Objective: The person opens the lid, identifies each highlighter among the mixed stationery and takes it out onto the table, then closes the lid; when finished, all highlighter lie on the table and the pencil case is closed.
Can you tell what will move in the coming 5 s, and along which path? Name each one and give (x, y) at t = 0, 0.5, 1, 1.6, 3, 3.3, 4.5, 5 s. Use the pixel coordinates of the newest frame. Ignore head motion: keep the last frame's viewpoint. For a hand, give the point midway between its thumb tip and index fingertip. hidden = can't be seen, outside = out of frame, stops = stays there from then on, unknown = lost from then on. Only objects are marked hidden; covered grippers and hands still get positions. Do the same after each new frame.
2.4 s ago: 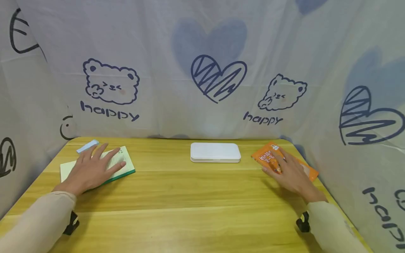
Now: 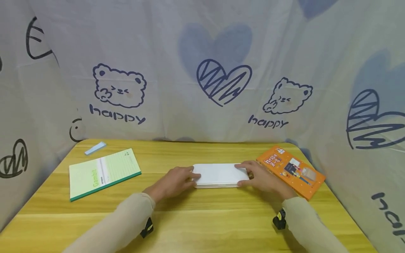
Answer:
white plastic pencil case: (220, 175) (218, 185) (217, 188) (213, 190) (214, 186) (214, 185) (210, 185) (210, 185)
left hand: (197, 177) (192, 185) (200, 188) (200, 189) (196, 162) (190, 154) (190, 168) (189, 182)
right hand: (232, 171) (232, 181) (230, 185) (219, 186) (241, 167) (232, 172) (223, 182) (223, 183)

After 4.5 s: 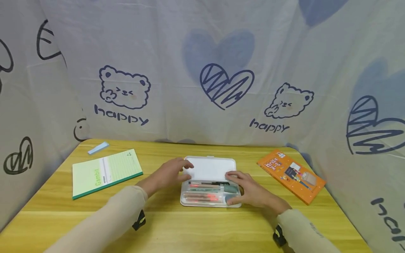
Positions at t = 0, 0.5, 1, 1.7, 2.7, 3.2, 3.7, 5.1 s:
orange highlighter: (204, 185) (204, 185) (207, 185) (208, 186) (162, 179) stops
left hand: (191, 170) (190, 184) (192, 183) (195, 183) (153, 175) (154, 177) (155, 175) (196, 187)

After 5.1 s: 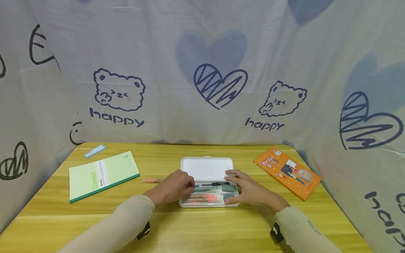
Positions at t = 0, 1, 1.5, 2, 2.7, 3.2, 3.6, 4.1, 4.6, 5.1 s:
gray-green highlighter: (204, 188) (160, 182) (158, 188) stops
left hand: (193, 186) (153, 180) (149, 185) (149, 183) (159, 186) (159, 186) (161, 183) (186, 184) (191, 189) (187, 185)

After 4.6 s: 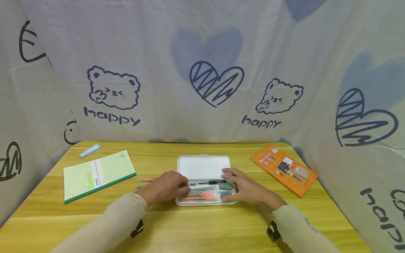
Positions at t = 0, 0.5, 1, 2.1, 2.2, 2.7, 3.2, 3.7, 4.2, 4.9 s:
gray-green highlighter: (199, 190) (198, 188) (156, 187) (150, 196) (150, 195) (146, 196) stops
left hand: (187, 188) (184, 183) (146, 184) (142, 193) (141, 192) (165, 187) (186, 195) stops

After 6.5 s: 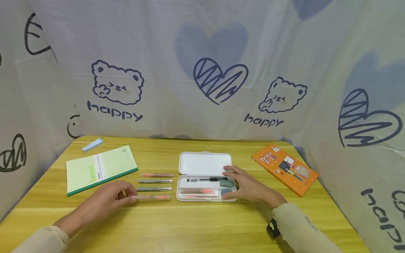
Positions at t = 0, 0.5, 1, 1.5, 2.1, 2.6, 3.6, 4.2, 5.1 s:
orange highlighter: (200, 197) (200, 197) (200, 197) (200, 197) (200, 197) (200, 197) (199, 195) (160, 195) (150, 211)
left hand: (140, 195) (141, 198) (141, 197) (141, 197) (165, 186) (185, 192) (186, 190) (149, 192) (139, 206)

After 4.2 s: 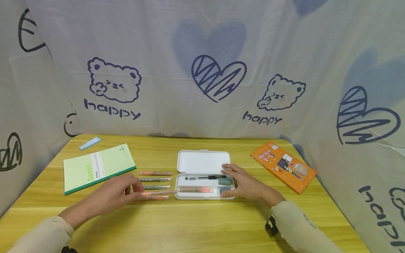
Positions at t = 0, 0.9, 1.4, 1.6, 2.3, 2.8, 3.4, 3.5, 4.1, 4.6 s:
orange highlighter: (158, 193) (149, 209) (149, 209) (152, 209) (152, 209) (152, 209) (152, 209) (152, 209) hidden hidden
orange highlighter: (196, 189) (196, 189) (196, 189) (196, 189) (196, 189) (196, 190) (199, 192) (199, 192) (194, 194) (196, 208)
left hand: (148, 191) (137, 205) (137, 203) (139, 196) (176, 187) (183, 188) (186, 187) (185, 186) (179, 191) (182, 204)

